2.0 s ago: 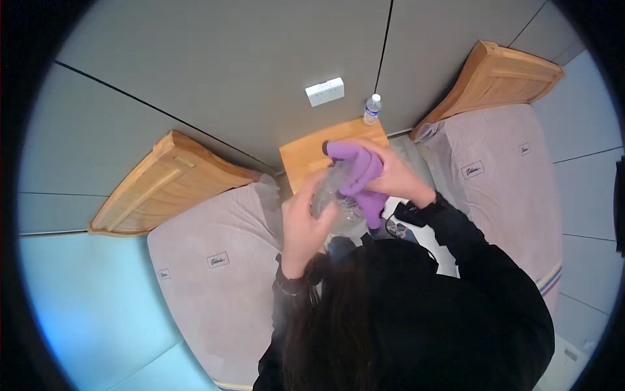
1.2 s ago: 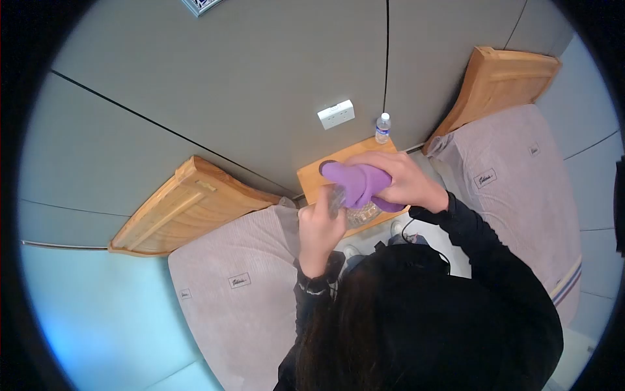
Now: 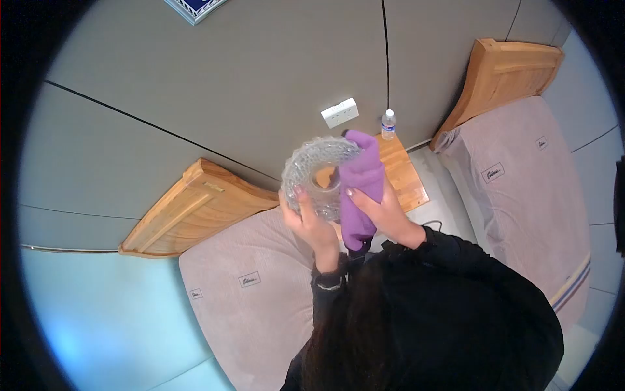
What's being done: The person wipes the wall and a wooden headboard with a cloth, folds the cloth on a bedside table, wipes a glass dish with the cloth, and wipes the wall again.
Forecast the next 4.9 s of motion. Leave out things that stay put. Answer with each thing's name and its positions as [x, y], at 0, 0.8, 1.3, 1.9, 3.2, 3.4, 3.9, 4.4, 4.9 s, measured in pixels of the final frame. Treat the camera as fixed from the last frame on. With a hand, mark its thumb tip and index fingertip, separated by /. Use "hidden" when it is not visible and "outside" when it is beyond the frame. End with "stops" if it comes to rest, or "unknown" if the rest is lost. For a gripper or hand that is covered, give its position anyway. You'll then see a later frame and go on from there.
purple cloth with black trim: [361, 187] [363, 184] [362, 173] [383, 168] [382, 160] [374, 167] [382, 160] [377, 173] [358, 160]
clear patterned glass dish: [324, 178] [321, 174] [342, 203] [365, 199] [359, 182] [368, 200] [347, 176] [331, 176] [356, 200]
left hand: [300, 185]/[299, 175] [296, 189]/[293, 177] [325, 197]/[319, 186] [356, 192]/[344, 183] [324, 180]/[321, 176] [352, 182]/[346, 180] [330, 188]/[322, 177] [320, 179]/[315, 173] [340, 185]/[332, 179]
right hand: [350, 191]/[350, 170] [348, 195]/[347, 168] [363, 185]/[356, 152] [391, 184]/[378, 150] [380, 169]/[375, 147] [386, 183]/[369, 149] [376, 168]/[372, 146] [366, 183]/[375, 149] [367, 176]/[355, 135]

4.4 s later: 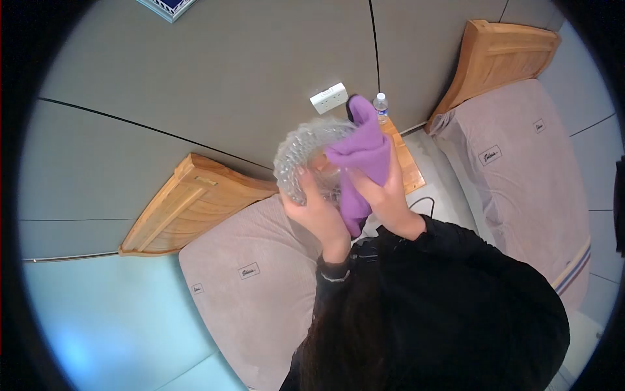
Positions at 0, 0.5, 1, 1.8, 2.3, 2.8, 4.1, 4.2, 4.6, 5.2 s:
purple cloth with black trim: [363, 158] [341, 146] [351, 156] [345, 164] [360, 167] [353, 175] [401, 186] [404, 187] [415, 195] [436, 206]
clear patterned glass dish: [315, 163] [342, 187] [330, 184] [335, 192] [324, 168] [357, 201] [333, 195] [330, 200] [332, 205] [333, 199]
left hand: [304, 167]/[299, 161] [325, 172]/[318, 166] [320, 180]/[314, 168] [326, 187]/[318, 172] [320, 176]/[313, 168] [343, 196]/[335, 182] [324, 199]/[328, 200] [322, 205]/[325, 205] [325, 208]/[329, 211] [326, 201]/[327, 206]
right hand: [351, 169]/[360, 133] [352, 162]/[337, 119] [357, 169]/[349, 141] [353, 177]/[341, 153] [347, 167]/[354, 146] [367, 182]/[350, 158] [398, 170]/[397, 161] [403, 171]/[403, 163] [415, 181]/[416, 177] [437, 191]/[438, 192]

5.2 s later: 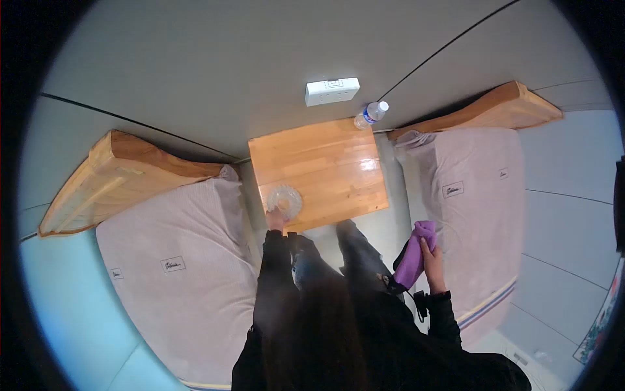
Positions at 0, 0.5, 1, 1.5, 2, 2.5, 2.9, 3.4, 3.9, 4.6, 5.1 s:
purple cloth with black trim: [415, 254] [422, 255] [424, 257] [436, 274] [501, 279] [521, 217] [545, 143] [560, 77] [570, 78] [562, 84] [560, 76]
clear patterned glass dish: [284, 202] [285, 203] [274, 191] stops
left hand: [275, 203]/[274, 207] [275, 205]/[281, 221] [282, 212]/[280, 223] [421, 275]/[428, 250] [500, 280]/[505, 270] [521, 216]/[520, 204] [541, 132]/[544, 129] [544, 63]/[543, 52] [558, 78]/[569, 67] [558, 83]/[562, 80] [543, 74]/[552, 58]
right hand: [422, 240]/[419, 238] [432, 238]/[430, 237] [434, 250]/[437, 242] [440, 282]/[440, 264] [498, 285]/[504, 274] [522, 225]/[525, 221] [543, 158]/[543, 155] [567, 90]/[573, 83] [571, 82]/[579, 80] [562, 87]/[567, 91] [562, 79]/[571, 73]

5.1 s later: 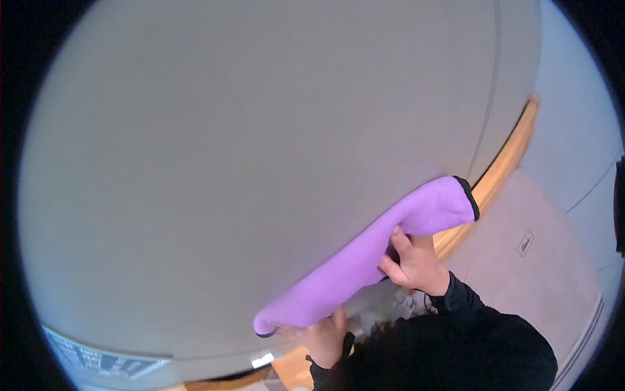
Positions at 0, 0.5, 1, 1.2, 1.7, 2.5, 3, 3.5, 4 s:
purple cloth with black trim: [363, 257] [331, 292] [405, 162] [398, 149] [309, 253] [325, 264] [426, 192] [390, 206] [311, 268]
left hand: [335, 295]/[296, 285] [297, 319]/[266, 311] [388, 188]/[382, 172] [383, 171]/[380, 159] [301, 276]/[272, 268] [314, 288]/[278, 284] [407, 223]/[407, 209] [354, 251]/[332, 241] [300, 294]/[271, 297]
right hand: [373, 255]/[375, 217] [340, 298]/[333, 276] [416, 158]/[436, 126] [408, 147]/[427, 125] [317, 248]/[322, 216] [336, 269]/[332, 239] [432, 195]/[457, 167] [406, 216]/[418, 171] [316, 284]/[298, 273]

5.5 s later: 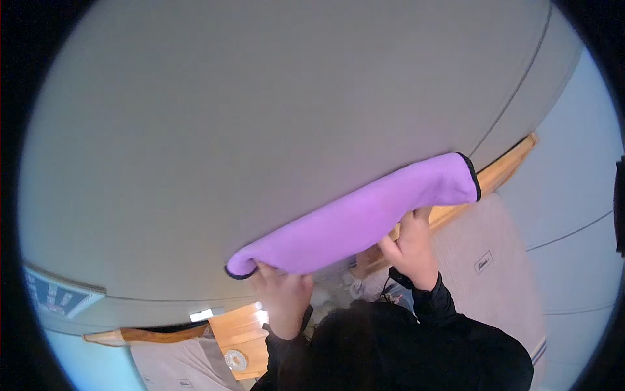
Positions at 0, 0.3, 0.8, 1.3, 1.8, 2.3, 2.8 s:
purple cloth with black trim: [352, 221] [267, 272] [277, 279] [392, 215] [380, 221] [266, 285] [284, 277]
left hand: [300, 264]/[294, 249] [238, 300]/[220, 289] [264, 299]/[240, 288] [356, 245]/[357, 232] [333, 260]/[335, 246] [243, 308]/[215, 300] [263, 297]/[228, 286]
right hand: [371, 226]/[386, 193] [275, 294]/[270, 271] [299, 282]/[295, 266] [403, 215]/[415, 201] [395, 225]/[408, 204] [293, 293]/[282, 282] [312, 276]/[306, 253]

